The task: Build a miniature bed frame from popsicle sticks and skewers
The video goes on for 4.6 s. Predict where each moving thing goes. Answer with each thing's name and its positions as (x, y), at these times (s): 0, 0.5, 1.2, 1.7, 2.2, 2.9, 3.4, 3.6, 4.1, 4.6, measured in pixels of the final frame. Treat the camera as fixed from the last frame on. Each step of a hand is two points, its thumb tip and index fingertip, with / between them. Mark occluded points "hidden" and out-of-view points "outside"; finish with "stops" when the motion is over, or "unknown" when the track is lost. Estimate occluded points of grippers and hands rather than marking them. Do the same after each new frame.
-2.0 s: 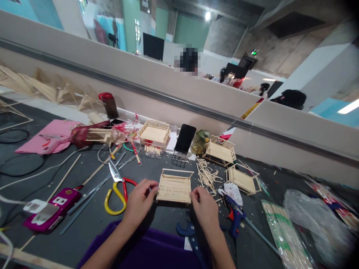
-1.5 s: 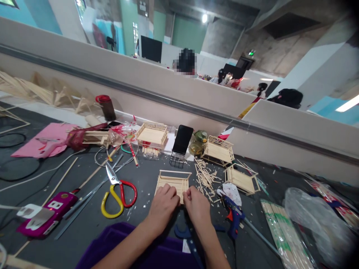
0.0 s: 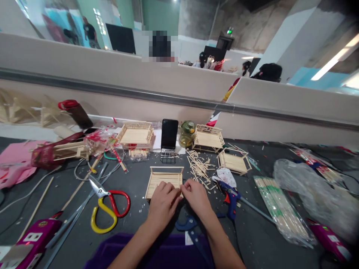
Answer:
short wooden stick: hidden hidden hidden hidden hidden hidden hidden (183, 190) (190, 188) (181, 197)
thin wooden skewer piece: hidden hidden hidden hidden hidden hidden hidden hidden (177, 187) (162, 182)
left hand: (180, 196)/(182, 195) (181, 196)/(183, 193) (181, 197)/(183, 194) (181, 197)/(183, 193) (181, 197)/(183, 194) (181, 197)/(183, 194) (179, 192)/(179, 194) (179, 188)/(176, 192) (172, 185)/(171, 190) (159, 187)/(159, 187)
right hand: (183, 186)/(184, 192) (184, 185)/(184, 191) (184, 185)/(183, 190) (184, 185)/(184, 190) (184, 185)/(184, 191) (184, 185)/(185, 191) (184, 185)/(186, 192) (184, 186)/(187, 192) (190, 189)/(194, 197) (181, 194)/(185, 202)

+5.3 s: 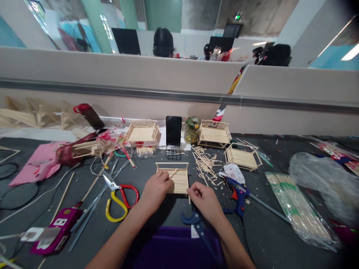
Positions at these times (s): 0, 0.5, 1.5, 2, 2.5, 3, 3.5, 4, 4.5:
short wooden stick: (189, 194) (191, 186) (194, 186) (191, 184) (189, 184) (190, 183) (192, 181) stops
thin wooden skewer piece: (173, 174) (177, 172) (169, 175) (166, 177) (163, 178) (160, 180) stops
left hand: (170, 183)/(173, 188) (179, 173)/(181, 174) (169, 181)/(169, 184) (181, 174)/(182, 174) (184, 172)/(184, 172) (187, 171)/(187, 170) (187, 169)/(189, 169) stops
right hand: (189, 189)/(192, 198) (192, 186)/(195, 194) (193, 183)/(192, 182) (191, 184)/(192, 184) (189, 184)/(187, 184) (191, 184)/(189, 184) (193, 182)/(191, 182) stops

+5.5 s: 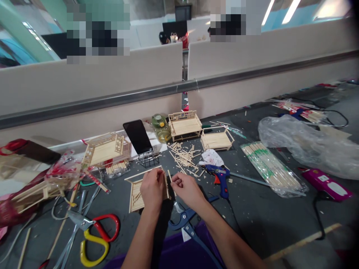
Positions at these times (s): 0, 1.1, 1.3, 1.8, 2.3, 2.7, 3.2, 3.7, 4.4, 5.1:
short wooden stick: (172, 183) (172, 183) (172, 183) (167, 183) (164, 183) (164, 184) (163, 187) stops
right hand: (174, 184)/(172, 185) (174, 186)/(172, 186) (175, 185)/(172, 186) (167, 184)/(166, 184) (163, 183)/(163, 183) (162, 183)/(163, 184) (160, 184)/(164, 184) stops

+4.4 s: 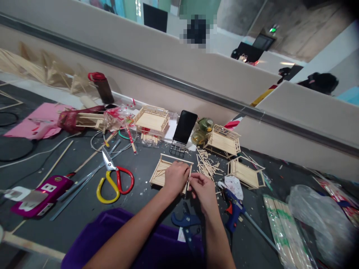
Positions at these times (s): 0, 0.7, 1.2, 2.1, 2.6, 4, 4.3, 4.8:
left hand: (189, 169)/(187, 173) (188, 169)/(188, 171) (187, 169)/(188, 172) (193, 170)/(187, 180) (165, 172)/(164, 175) (164, 173)/(164, 177) (182, 184)/(186, 183) (184, 188)/(186, 190)

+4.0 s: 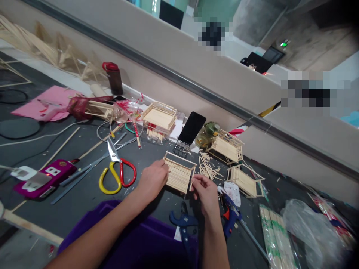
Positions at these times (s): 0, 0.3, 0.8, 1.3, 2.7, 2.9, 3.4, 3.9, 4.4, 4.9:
left hand: (169, 170)/(168, 174) (185, 183)/(189, 183) (187, 187)/(188, 190) stops

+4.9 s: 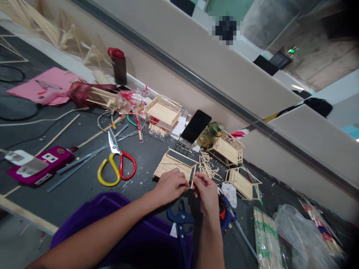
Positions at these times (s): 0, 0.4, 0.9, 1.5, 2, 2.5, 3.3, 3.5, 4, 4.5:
left hand: (187, 188)/(189, 190) (188, 188)/(189, 190) (184, 181)/(188, 183) (188, 191)/(184, 191) (191, 190)/(186, 191) (191, 190)/(186, 191) (192, 189)/(191, 190) (192, 189)/(191, 190) (190, 189)/(190, 190) (187, 181)/(191, 179)

